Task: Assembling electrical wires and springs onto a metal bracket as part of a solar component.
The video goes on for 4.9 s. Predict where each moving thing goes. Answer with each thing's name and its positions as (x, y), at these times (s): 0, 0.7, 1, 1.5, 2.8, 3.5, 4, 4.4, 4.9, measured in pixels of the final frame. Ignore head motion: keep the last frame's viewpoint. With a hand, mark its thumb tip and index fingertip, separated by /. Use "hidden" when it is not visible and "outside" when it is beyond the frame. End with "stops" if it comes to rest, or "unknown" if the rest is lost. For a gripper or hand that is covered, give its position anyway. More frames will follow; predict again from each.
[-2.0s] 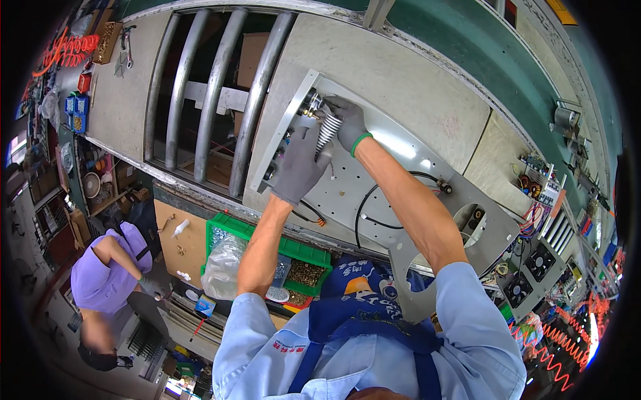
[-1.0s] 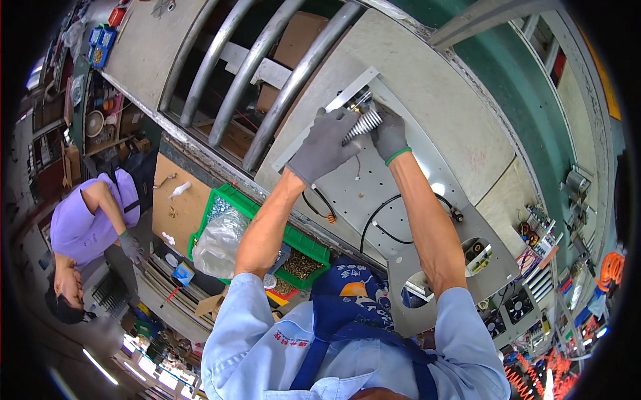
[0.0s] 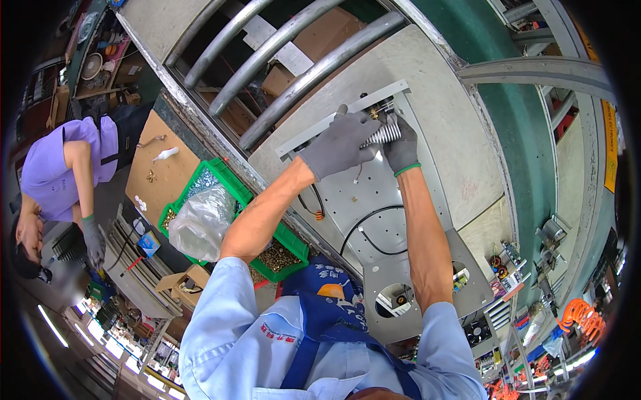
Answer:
silver coil spring with flat terminal strips: (384, 135) (383, 135) (383, 134) (381, 136) (356, 133) (359, 139) (351, 137) (355, 142) (352, 146)
left hand: (371, 149)/(380, 126) (369, 151)/(379, 126) (368, 152)/(379, 125) (364, 153)/(377, 127) (356, 145)/(364, 122) (362, 153)/(368, 132) (353, 152)/(361, 129) (385, 144)/(380, 111) (376, 149)/(375, 118)
right hand: (388, 121)/(385, 107) (394, 115)/(386, 107) (396, 114)/(389, 105) (396, 111)/(386, 105) (387, 107)/(378, 105) (376, 111)/(377, 104) (378, 107)/(375, 98) stops

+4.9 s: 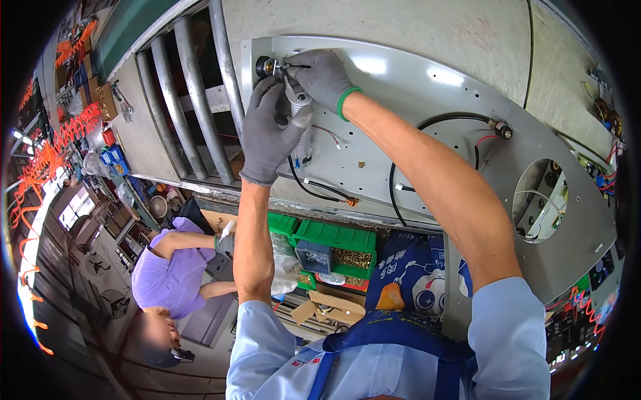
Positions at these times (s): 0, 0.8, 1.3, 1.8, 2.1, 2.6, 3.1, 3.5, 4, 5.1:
silver coil spring with flat terminal strips: (301, 125) (302, 126) (302, 118) (304, 111) (310, 104) (313, 104) (308, 104) (313, 100) stops
left hand: (308, 110)/(281, 85) (265, 105)/(241, 88) (295, 115)/(255, 89) (303, 131)/(284, 117) (304, 129)/(285, 115) (306, 129)/(289, 117) (305, 130)/(287, 116) (304, 129)/(287, 115) (303, 130)/(286, 115) (308, 127)/(288, 106)
right hand: (287, 71)/(281, 65) (289, 72)/(281, 67) (295, 68)/(289, 59) (297, 67)/(291, 56) (305, 63)/(298, 51) (306, 60)/(301, 51) (304, 61)/(292, 49) (313, 62)/(305, 48) (309, 61)/(305, 49) (300, 60)/(302, 56)

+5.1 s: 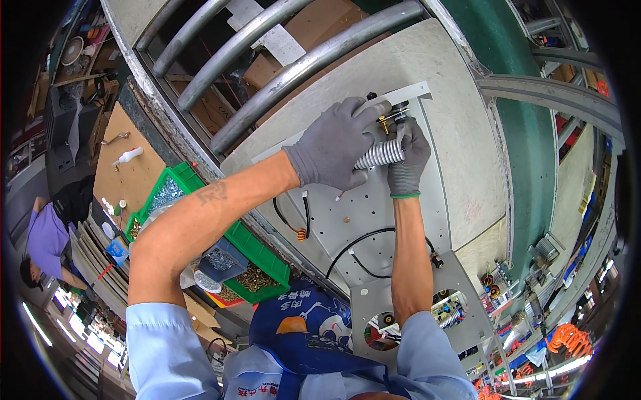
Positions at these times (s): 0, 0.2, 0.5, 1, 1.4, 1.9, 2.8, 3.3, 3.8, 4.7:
silver coil spring with flat terminal strips: (381, 154) (382, 155) (381, 154) (381, 152) (384, 154) (384, 154) (369, 149) (365, 144) (364, 121) (360, 154)
left hand: (357, 167)/(363, 137) (359, 166)/(363, 139) (360, 165)/(364, 139) (361, 165)/(362, 140) (362, 169)/(358, 146) (362, 169)/(359, 145) (355, 165)/(356, 140) (353, 160)/(360, 134) (358, 149)/(363, 130) (361, 155)/(371, 118)
right hand: (404, 124)/(399, 117) (405, 123)/(405, 116) (405, 124)/(401, 116) (400, 125)/(403, 114) (407, 124)/(396, 120) (412, 116)/(397, 122) (402, 118)/(394, 110) (395, 118)/(390, 109) (389, 115)/(385, 111) (397, 118)/(394, 110)

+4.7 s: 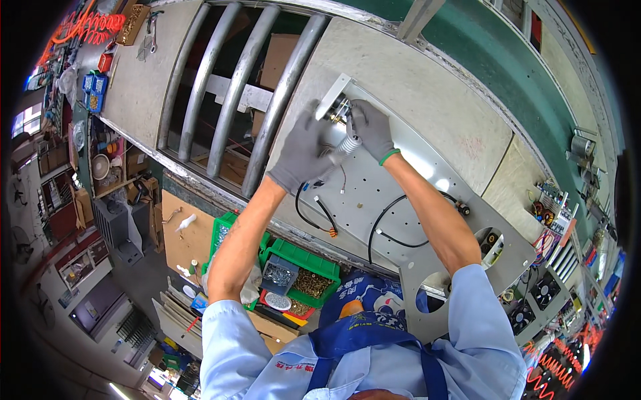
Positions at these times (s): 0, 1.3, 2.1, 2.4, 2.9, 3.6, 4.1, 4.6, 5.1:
silver coil spring with flat terminal strips: (343, 151) (340, 158) (346, 157) (353, 163) (350, 165) (354, 175) (343, 176) (339, 177) (344, 176)
left hand: (334, 151)/(326, 122) (343, 120)/(327, 101) (338, 102)/(336, 97) (344, 100)/(339, 97) (339, 101)/(331, 91) (327, 101)/(324, 89) (333, 108)/(323, 93) (329, 108)/(319, 93) (328, 108)/(318, 95)
right hand: (353, 109)/(350, 105) (355, 110)/(356, 112) (345, 124)/(354, 117) (348, 124)/(363, 124) (366, 116)/(356, 119) (337, 125)/(344, 111) (334, 120)/(341, 101) (345, 113)/(339, 101) (360, 128)/(357, 121)

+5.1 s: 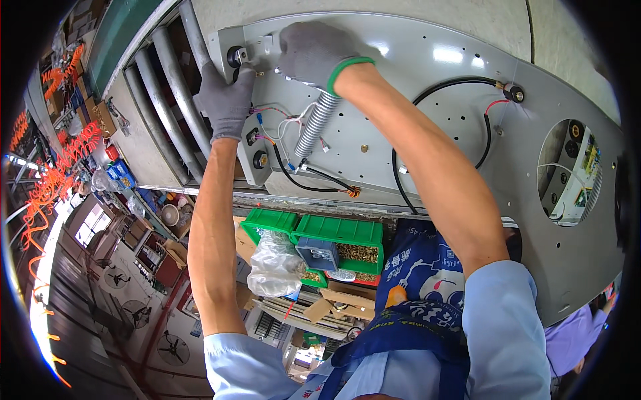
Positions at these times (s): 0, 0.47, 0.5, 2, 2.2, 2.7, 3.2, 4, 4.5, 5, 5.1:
right hand: (290, 60)/(291, 53) (312, 81)/(292, 73) (313, 82)/(292, 71) (265, 57)/(268, 48) (267, 56)/(266, 52) (260, 47)/(274, 58) (270, 58)/(273, 48) (269, 53)/(271, 45) (265, 49)/(267, 48) (263, 48)/(273, 58) (263, 48)/(275, 57)

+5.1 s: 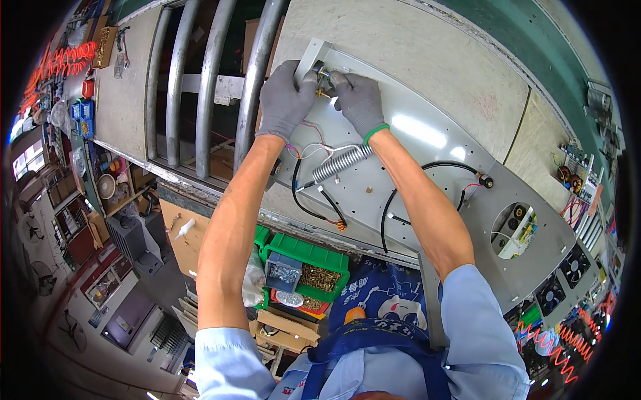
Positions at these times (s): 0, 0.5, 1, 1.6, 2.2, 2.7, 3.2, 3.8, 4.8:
left hand: (308, 74)/(300, 68) (311, 74)/(301, 69) (312, 75)/(301, 68) (312, 75)/(303, 68) (311, 76)/(301, 69) (309, 74)/(301, 68) (306, 73)/(301, 70) (305, 74)/(301, 70) (320, 82)/(300, 60)
right hand: (333, 75)/(331, 87) (331, 80)/(327, 78) (334, 76)/(329, 88) (333, 77)/(329, 86) (336, 68)/(333, 93) (330, 72)/(333, 89) (331, 83)/(333, 83) (333, 88)/(329, 68) (339, 92)/(327, 70)

